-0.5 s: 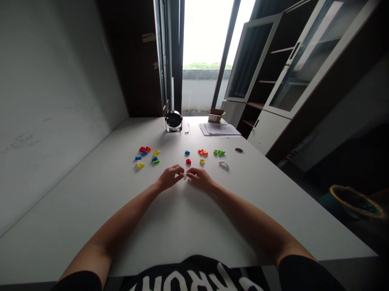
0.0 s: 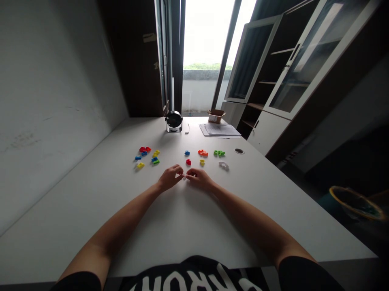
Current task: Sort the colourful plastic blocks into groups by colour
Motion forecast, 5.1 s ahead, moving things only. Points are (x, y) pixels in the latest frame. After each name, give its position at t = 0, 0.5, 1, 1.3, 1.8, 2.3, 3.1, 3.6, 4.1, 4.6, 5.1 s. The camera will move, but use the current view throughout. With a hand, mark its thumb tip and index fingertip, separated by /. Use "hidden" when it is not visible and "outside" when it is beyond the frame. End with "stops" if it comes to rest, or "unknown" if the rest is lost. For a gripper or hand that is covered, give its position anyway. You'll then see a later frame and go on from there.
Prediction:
white plastic block: (185, 177) (185, 175) (185, 174) (185, 173) (185, 173) (185, 173) (184, 172) (185, 173) (184, 174) (187, 172) (218, 164)
right hand: (186, 177)/(187, 177) (187, 178)/(189, 176) (187, 177)/(187, 174) (187, 175)/(186, 170) (188, 176)/(187, 171) (187, 177)/(186, 172) (187, 177)/(186, 171) (187, 178)/(184, 172) (187, 178)/(185, 175) (192, 175)/(189, 173) (220, 167)/(218, 165)

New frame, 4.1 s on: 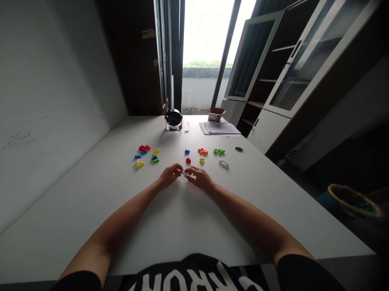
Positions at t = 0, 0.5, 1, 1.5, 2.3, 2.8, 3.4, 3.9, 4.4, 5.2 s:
white plastic block: (184, 172) (187, 171) (218, 162) (220, 164) (218, 164) hidden hidden hidden hidden hidden
left hand: (182, 172)/(183, 171) (181, 172)/(183, 171) (179, 172)/(182, 172) (180, 173)/(182, 173) (180, 173)/(182, 174) (180, 173)/(183, 174) (180, 173)/(183, 174) (177, 172)/(180, 172) (141, 159)/(140, 157) (144, 161)/(141, 160)
right hand: (187, 176)/(185, 174) (191, 174)/(189, 171) (219, 165)/(218, 163) (220, 167)/(218, 161) (217, 165)/(216, 163) (218, 165)/(218, 165) (218, 165)/(219, 165) (217, 165)/(217, 164) stops

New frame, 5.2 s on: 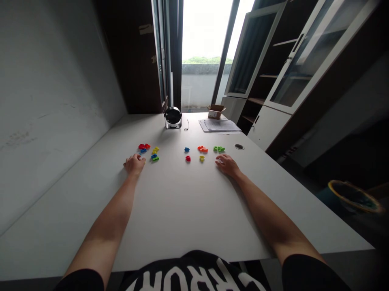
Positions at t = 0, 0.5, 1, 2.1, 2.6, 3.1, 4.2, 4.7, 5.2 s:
white plastic block: hidden hidden (176, 162) (184, 170) stops
left hand: (144, 159)/(141, 158) (151, 158)/(152, 155) (173, 163)/(175, 161) (182, 169)/(183, 170) (182, 169)/(182, 170) stops
right hand: (217, 162)/(216, 160) (218, 160)/(218, 158) (199, 157)/(198, 160) (187, 170)/(188, 170) (186, 171)/(187, 169) (186, 169)/(186, 168) (183, 172)/(187, 173) (185, 172)/(184, 170) (186, 171)/(186, 169)

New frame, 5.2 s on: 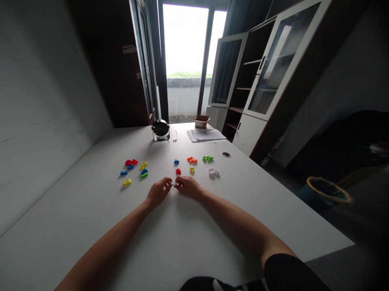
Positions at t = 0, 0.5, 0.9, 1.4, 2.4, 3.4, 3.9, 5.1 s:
white plastic block: (174, 184) (173, 183) (174, 181) (212, 167) (213, 169) (214, 172) stops
yellow plastic block: (145, 164) (145, 164) (145, 164) (145, 164) (145, 164) (145, 164) (145, 164) (163, 176)
left hand: (170, 185)/(172, 183) (172, 186)/(171, 185) (171, 184)/(172, 183) (169, 186)/(172, 186) (164, 183)/(166, 184) (146, 175)/(145, 172) (152, 168)/(151, 166) (163, 179)/(163, 179)
right hand: (176, 187)/(176, 184) (176, 185)/(174, 183) (178, 184)/(175, 182) (213, 168)/(213, 167) (211, 168)/(210, 167) (172, 191)/(170, 193) stops

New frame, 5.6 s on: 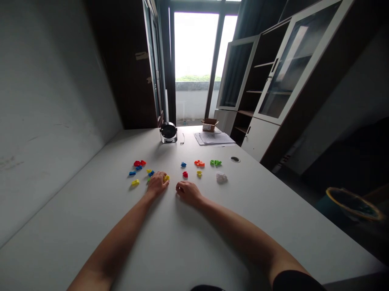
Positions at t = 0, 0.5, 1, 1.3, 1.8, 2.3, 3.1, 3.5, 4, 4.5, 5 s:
yellow plastic block: (167, 178) (172, 179) (176, 182) (177, 179) (178, 180) (178, 180) (178, 181) (177, 183) (178, 179) (179, 179) (200, 172)
left hand: (167, 180)/(167, 178) (173, 180)/(172, 180) (178, 183)/(177, 183) (175, 183)/(177, 178) (176, 182)/(177, 179) (177, 183)/(177, 179) (178, 183)/(178, 179) (177, 182)/(176, 181) (177, 179)/(176, 179) (174, 179)/(177, 179) (174, 182)/(177, 182)
right hand: (179, 190)/(177, 191) (180, 184)/(179, 186) (178, 183)/(178, 183) (180, 182)/(180, 180) (180, 184)/(179, 179) (180, 181)/(180, 181) (181, 184)/(180, 181) (181, 182)/(180, 179) (180, 182)/(181, 180) (181, 182)/(181, 181) (201, 173)/(202, 171)

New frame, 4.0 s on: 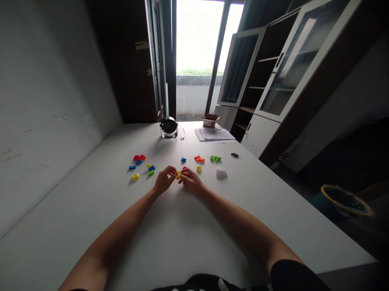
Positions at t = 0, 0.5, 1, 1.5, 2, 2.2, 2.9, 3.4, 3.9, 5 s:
yellow plastic block: (179, 174) (180, 173) (201, 167) (201, 169) hidden hidden hidden hidden hidden (203, 169)
yellow plastic block: (150, 166) (150, 166) (150, 166) (150, 166) (150, 166) (150, 166) (150, 166) (149, 165) (149, 165) (182, 175)
left hand: (177, 174)/(177, 173) (175, 174)/(178, 174) (174, 177)/(178, 177) (174, 178)/(178, 177) (175, 178)/(178, 178) (175, 178)/(178, 178) (169, 175)/(173, 175) (149, 167)/(150, 162) (148, 167)/(151, 165) (180, 174)/(180, 174)
right hand: (181, 176)/(181, 175) (181, 176)/(181, 175) (202, 168)/(203, 166) (199, 169)/(201, 169) (198, 170)/(197, 165) (198, 171)/(195, 166) (200, 170)/(196, 166) (200, 170)/(196, 166) (198, 169)/(195, 166) (182, 177)/(183, 174)

